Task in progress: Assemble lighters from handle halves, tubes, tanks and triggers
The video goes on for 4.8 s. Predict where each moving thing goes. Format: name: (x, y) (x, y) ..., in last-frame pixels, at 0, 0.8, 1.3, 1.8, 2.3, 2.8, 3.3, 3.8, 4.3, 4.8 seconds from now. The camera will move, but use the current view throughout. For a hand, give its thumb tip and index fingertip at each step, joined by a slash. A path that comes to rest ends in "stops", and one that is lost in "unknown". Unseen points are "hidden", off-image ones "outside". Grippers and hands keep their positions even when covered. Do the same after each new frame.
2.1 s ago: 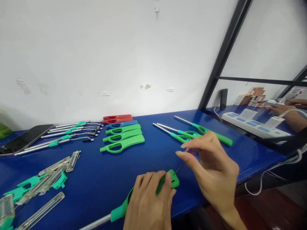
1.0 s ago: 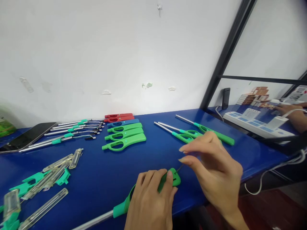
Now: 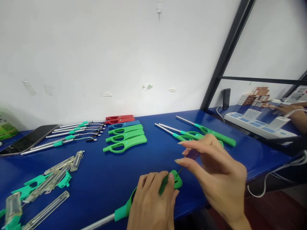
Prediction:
assembled green lighter: (133, 200) (133, 201) (133, 201) (199, 166) (183, 149) stops
small red-handled screwdriver: (186, 160) (186, 163) (202, 167) (187, 166) (175, 165) (167, 164) (171, 147) (174, 152) stops
green handle half, smooth cover: (128, 144) (128, 144) (128, 144) (128, 144) (128, 144) (128, 143) (122, 158) (139, 189) (141, 190) (151, 169)
green handle half, hollow base: hidden hidden hidden hidden hidden hidden hidden hidden (139, 200) (139, 185)
left hand: (170, 188)/(175, 176) (169, 187)/(175, 175) (165, 189)/(177, 177) (244, 200)/(235, 201) (165, 180)/(171, 158) (120, 153)/(120, 143) (115, 168)/(117, 162) (120, 211)/(127, 186) (123, 213)/(124, 179) (119, 207)/(120, 180)
right hand: (181, 156)/(184, 143) (184, 152)/(179, 145) (203, 164)/(201, 164) unknown

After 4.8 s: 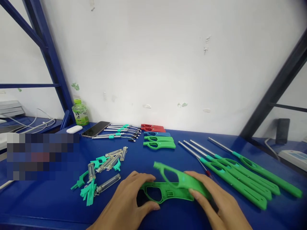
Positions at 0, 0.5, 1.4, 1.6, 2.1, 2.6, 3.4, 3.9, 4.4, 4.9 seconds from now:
green handle half, smooth cover: (185, 180) (181, 163) stops
green handle half, hollow base: (170, 192) (169, 192) (168, 195) (170, 198) (175, 205) (175, 204) (176, 206) (177, 206) (180, 204) (180, 204)
metal tube with teal collar and wires: (112, 137) (112, 137) (113, 133) (107, 152) (131, 206) (128, 207) (131, 206) (132, 206) (133, 200) (133, 200)
left hand: (151, 204)/(153, 180) (125, 152)/(128, 153) (111, 139)/(112, 133) (114, 159)/(117, 150) (130, 208)/(140, 197) (112, 213)/(141, 197) (116, 211)/(142, 200) (129, 206)/(143, 197) (110, 187)/(117, 177) (117, 162)/(124, 160)
right hand: (191, 189)/(186, 174) (178, 202)/(172, 181) (182, 202)/(173, 197) (183, 205)/(174, 199) (187, 211)/(179, 204) (188, 211)/(179, 205) (182, 217)/(177, 208) (187, 213)/(175, 205) (189, 210)/(180, 207) (188, 209)/(180, 206)

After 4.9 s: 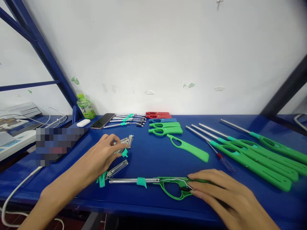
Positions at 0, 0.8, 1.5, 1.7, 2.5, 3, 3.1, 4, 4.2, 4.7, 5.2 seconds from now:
green handle half, hollow base: (187, 185) (189, 185) (190, 185) (191, 184) (192, 184) (192, 185) (193, 184) (193, 185) (193, 185) (194, 186) (194, 187)
metal tube with teal collar and wires: (141, 181) (141, 181) (126, 181) (126, 180) (127, 182) (128, 184) (128, 183) (129, 182) (130, 182) (133, 180) (133, 180)
teal plastic trigger: (115, 146) (172, 183) (179, 185) (178, 184) (181, 185) (181, 185) (182, 185) (182, 185) (182, 185) (183, 186) (183, 188)
left hand: (123, 150)/(130, 147) (145, 179)/(172, 174) (158, 179)/(177, 177) (167, 177)/(178, 179) (165, 177)/(176, 183) (172, 176)/(176, 183) (173, 176)/(176, 184) (172, 177)/(177, 184) (172, 176)/(177, 183) (176, 179)/(179, 182) (168, 177)/(179, 184)
right hand: (196, 191)/(187, 188) (195, 189)/(185, 186) (195, 190)/(184, 184) (196, 189)/(187, 188) (199, 187)/(188, 187) (199, 186)/(188, 189) (197, 185)/(190, 190) (197, 184)/(196, 191) (195, 186)/(196, 192) (199, 184)/(202, 194) (196, 186)/(201, 199)

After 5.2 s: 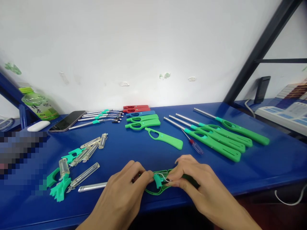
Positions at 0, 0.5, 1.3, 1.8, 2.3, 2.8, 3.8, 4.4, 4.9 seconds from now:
green handle half, hollow base: (167, 178) (167, 178) (167, 178) (167, 178) (167, 178) (168, 179) (165, 182) (162, 184) (162, 184)
metal tube with teal collar and wires: (106, 185) (106, 185) (106, 185) (107, 184) (107, 184) (126, 180) (106, 189) stops
left hand: (142, 173)/(153, 178) (138, 175)/(152, 181) (137, 176)/(156, 176) (137, 178)/(157, 173) (140, 184)/(158, 174) (126, 178)/(138, 171) unknown
right hand: (169, 176)/(173, 188) (168, 180)/(172, 191) (169, 180)/(171, 188) (169, 184)/(170, 189) (171, 183)/(169, 188) (168, 192)/(159, 180) (172, 175)/(167, 174) (177, 169)/(174, 157) (176, 172)/(173, 162)

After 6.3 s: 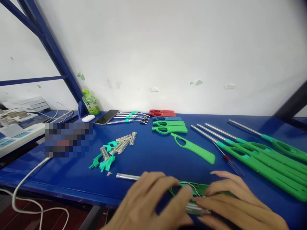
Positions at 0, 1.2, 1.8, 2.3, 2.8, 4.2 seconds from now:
clear plastic fuel tank: (196, 209) (197, 191) (196, 191) (198, 190) (206, 184) (208, 199)
left hand: (165, 196)/(173, 183) (119, 163)/(122, 165) (120, 161)/(119, 166) (127, 167)/(126, 173) (153, 183)/(149, 189) (189, 180)/(182, 190)
right hand: (203, 213)/(196, 203) (207, 198)/(205, 190) (207, 197)/(205, 189) (207, 195)/(205, 189) (216, 189)/(207, 174) (214, 199)/(204, 195)

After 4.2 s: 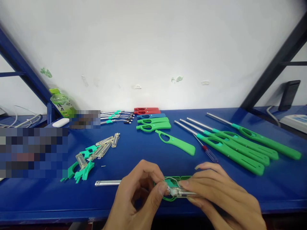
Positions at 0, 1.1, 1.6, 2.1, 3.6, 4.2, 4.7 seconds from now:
green handle half, hollow base: (182, 181) (182, 181) (181, 182) (187, 186) stops
metal tube with teal collar and wires: (120, 183) (120, 183) (120, 183) (111, 184) (128, 180) stops
clear plastic fuel tank: (186, 193) (179, 197) (177, 198) (219, 169) (194, 185) (188, 174) (188, 175)
right hand: (192, 191)/(182, 190) (197, 189)/(173, 184) (195, 190)/(170, 184) (207, 181)/(199, 170) (193, 174)/(183, 182) (190, 169)/(191, 180) (188, 170)/(189, 179)

